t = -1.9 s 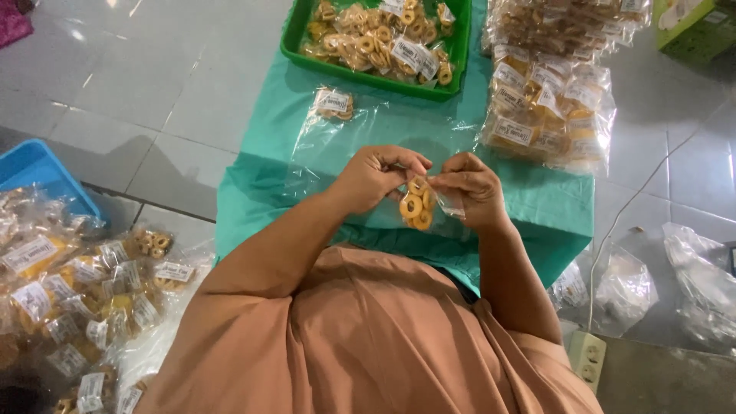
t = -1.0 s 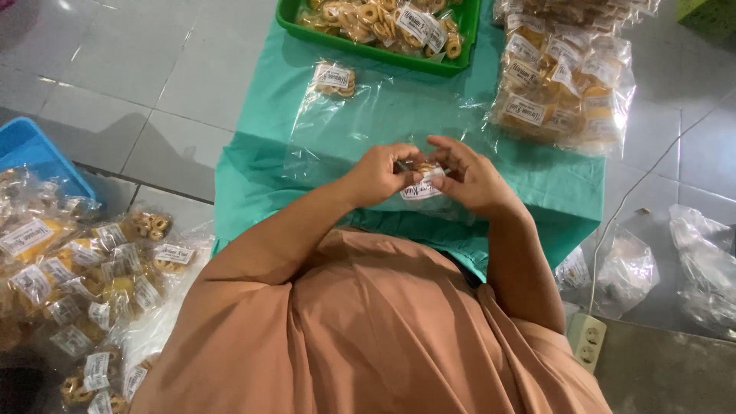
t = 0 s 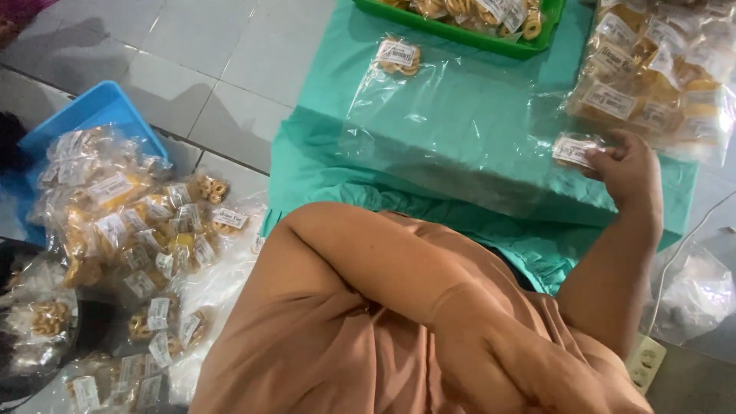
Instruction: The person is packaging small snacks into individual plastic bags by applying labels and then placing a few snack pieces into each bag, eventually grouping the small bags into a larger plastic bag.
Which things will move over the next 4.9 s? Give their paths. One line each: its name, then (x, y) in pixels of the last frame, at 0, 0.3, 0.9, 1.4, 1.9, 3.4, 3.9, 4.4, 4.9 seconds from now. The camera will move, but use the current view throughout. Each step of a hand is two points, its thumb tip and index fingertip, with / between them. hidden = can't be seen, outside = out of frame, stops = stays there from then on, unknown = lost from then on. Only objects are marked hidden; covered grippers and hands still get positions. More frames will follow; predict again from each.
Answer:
large clear plastic bag: (451, 121) (451, 121) (440, 114) (427, 125) (435, 126) (433, 146) stops
small labeled ring snack packet: (575, 152) (558, 146) (532, 149) (523, 149) (481, 132) (406, 98) (397, 91) (387, 82) (389, 83)
left hand: outside (591, 322)/(651, 333) (515, 151)/(507, 140) (515, 156)/(521, 152) (530, 162)/(534, 156) (392, 127)/(388, 113) (391, 127)/(387, 118) stops
right hand: (590, 152)/(607, 130) (576, 147)/(584, 129) (537, 146)/(561, 121) (526, 144)/(528, 135) (506, 149)/(500, 130) (424, 127)/(409, 115) (423, 120)/(407, 114) (418, 121)/(407, 106) (418, 131)/(409, 100)

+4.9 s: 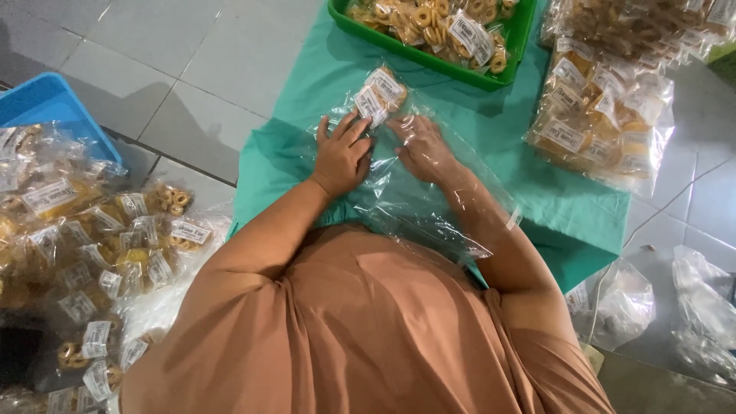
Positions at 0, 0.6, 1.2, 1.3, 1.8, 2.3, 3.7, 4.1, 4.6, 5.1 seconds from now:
large clear plastic bag: (416, 173) (416, 172) (416, 172) (416, 173) (423, 172) (429, 167) (428, 164) (431, 163) (436, 167) (440, 167)
left hand: (371, 151)/(371, 143) (372, 152)/(370, 145) (370, 116)/(383, 100) (369, 116)/(382, 100) (370, 107)/(364, 80) (375, 104)/(372, 76) (369, 123)/(378, 102) (379, 124)/(383, 102) (361, 116)/(367, 103) (376, 121)/(386, 109)
right hand: (396, 154)/(388, 125) (388, 147)/(386, 116) (392, 142)/(394, 104) (390, 142)/(393, 103) (400, 135)/(393, 113) (400, 130)/(388, 117) (391, 145)/(389, 119) (391, 144)/(384, 115) (397, 127)/(394, 117) (401, 127)/(393, 102)

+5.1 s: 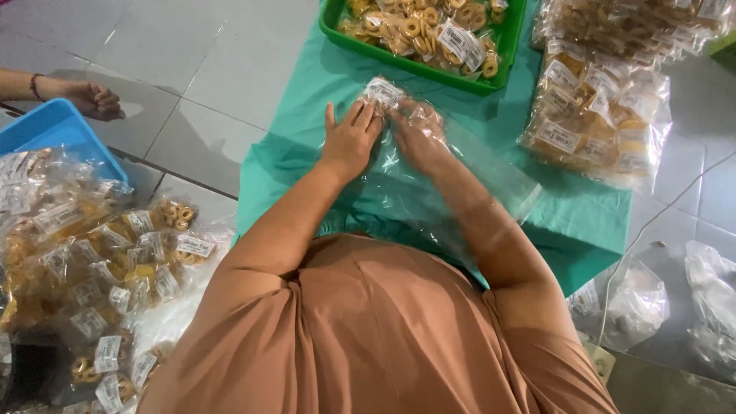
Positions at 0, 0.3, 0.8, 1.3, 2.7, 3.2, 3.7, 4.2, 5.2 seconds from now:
large clear plastic bag: (435, 173) (432, 162) (415, 149) (416, 148) (415, 148) (415, 140) stops
small labeled ring snack packet: (461, 44) (461, 44) (461, 44) (461, 44) (475, 50) (473, 148) (432, 166) (435, 186) (438, 174)
left hand: (369, 131)/(379, 118) (370, 125)/(378, 115) (368, 125)/(370, 113) (385, 150)/(379, 126) (386, 145)/(380, 112) (429, 175)/(423, 117) (430, 167)/(434, 148) (428, 172)/(429, 183) (434, 181)/(431, 159)
right hand: (395, 135)/(386, 111) (401, 148)/(391, 118) (449, 163)/(442, 139) (535, 142)/(525, 136) (482, 59)/(496, 54) (475, 169)/(497, 154) (439, 186)/(450, 177) (437, 183)/(442, 167) (462, 172)/(460, 158)

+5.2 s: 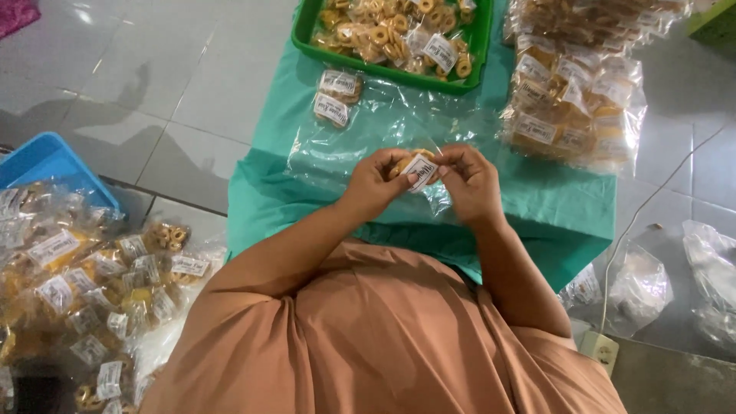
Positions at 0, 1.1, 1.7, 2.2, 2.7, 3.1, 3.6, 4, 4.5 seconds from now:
small labeled ring snack packet: (417, 170) (418, 179) (416, 170) (417, 179) (494, 160) (489, 154) (426, 137) (405, 132) (374, 128)
left hand: (415, 177)/(411, 156) (420, 183)/(417, 165) (419, 177)/(411, 157) (419, 182)/(415, 166) (393, 164)/(386, 131) (345, 142)/(324, 110) (344, 144)/(325, 114) (342, 141)/(325, 114) (359, 150)/(346, 118)
right hand: (442, 165)/(438, 152) (442, 168)/(445, 157) (424, 189)/(430, 153) (429, 192)/(425, 158) (499, 173)/(504, 150) (497, 163)/(500, 159) (428, 140)/(435, 145) (417, 134)/(423, 131) (390, 129)/(391, 128)

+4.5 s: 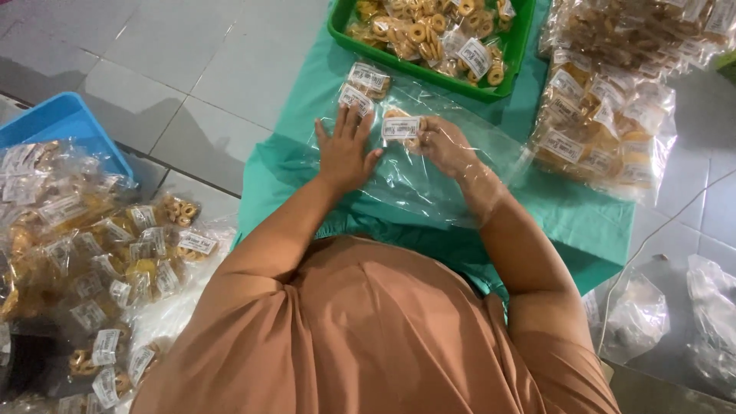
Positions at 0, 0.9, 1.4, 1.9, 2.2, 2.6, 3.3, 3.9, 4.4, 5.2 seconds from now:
large clear plastic bag: (428, 149) (405, 149) (399, 155) (397, 155) (399, 158) (407, 163) (421, 152) (419, 149) (421, 152) (409, 145)
small labeled ring snack packet: (401, 128) (374, 123) (331, 119) (322, 121) (324, 121) (335, 125) (337, 129) (335, 125) (335, 128) (334, 132)
left hand: (382, 148)/(373, 113) (392, 156)/(382, 121) (385, 158)/(376, 120) (382, 164)/(368, 121) (386, 171)/(376, 129) (394, 179)/(386, 146) (408, 176)/(396, 140) (391, 159)/(381, 126) (399, 147)/(392, 116) (399, 139)/(389, 99)
right hand: (417, 130)/(418, 129) (376, 132)/(385, 115) (371, 145)/(368, 130) (374, 146)/(361, 135) (384, 138)/(377, 127) (412, 187)/(405, 158) (536, 167)/(535, 147) (439, 177)/(451, 151) (404, 148)/(414, 120) (443, 90)/(446, 86)

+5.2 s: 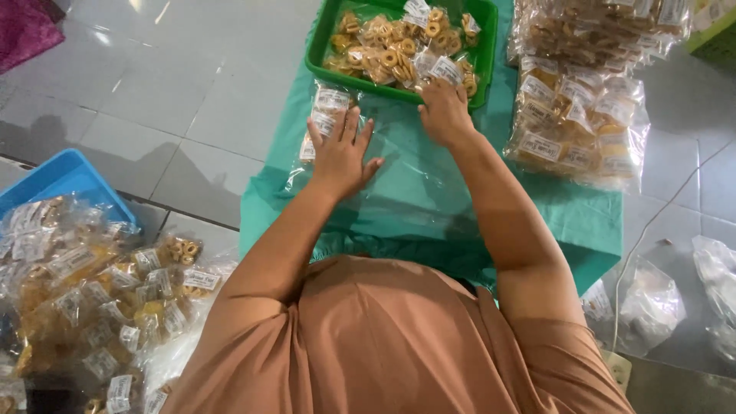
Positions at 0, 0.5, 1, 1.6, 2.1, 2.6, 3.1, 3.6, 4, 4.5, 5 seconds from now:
small labeled ring snack packet: (428, 78) (430, 153) (411, 183) (417, 187) (415, 181) (420, 163) (418, 165) (424, 173) (433, 174) (427, 206) (418, 181)
left hand: (383, 156)/(370, 120) (409, 177)/(395, 122) (422, 181)/(420, 165) (412, 170)/(415, 169) (408, 172)/(412, 179) (414, 175)/(413, 178) (409, 170)/(400, 167) (412, 175)/(404, 174) (405, 166)/(400, 157) (418, 192)/(426, 177) (418, 191)/(411, 162)
right hand: (421, 105)/(423, 101) (446, 129)/(436, 135) (462, 159)/(468, 146) (438, 174)/(444, 158) (438, 174)/(437, 169) (440, 168)/(445, 172) (435, 176)/(443, 170) (436, 182)/(454, 141) (436, 186)/(447, 156) (432, 210)/(433, 203) (430, 189)/(428, 163)

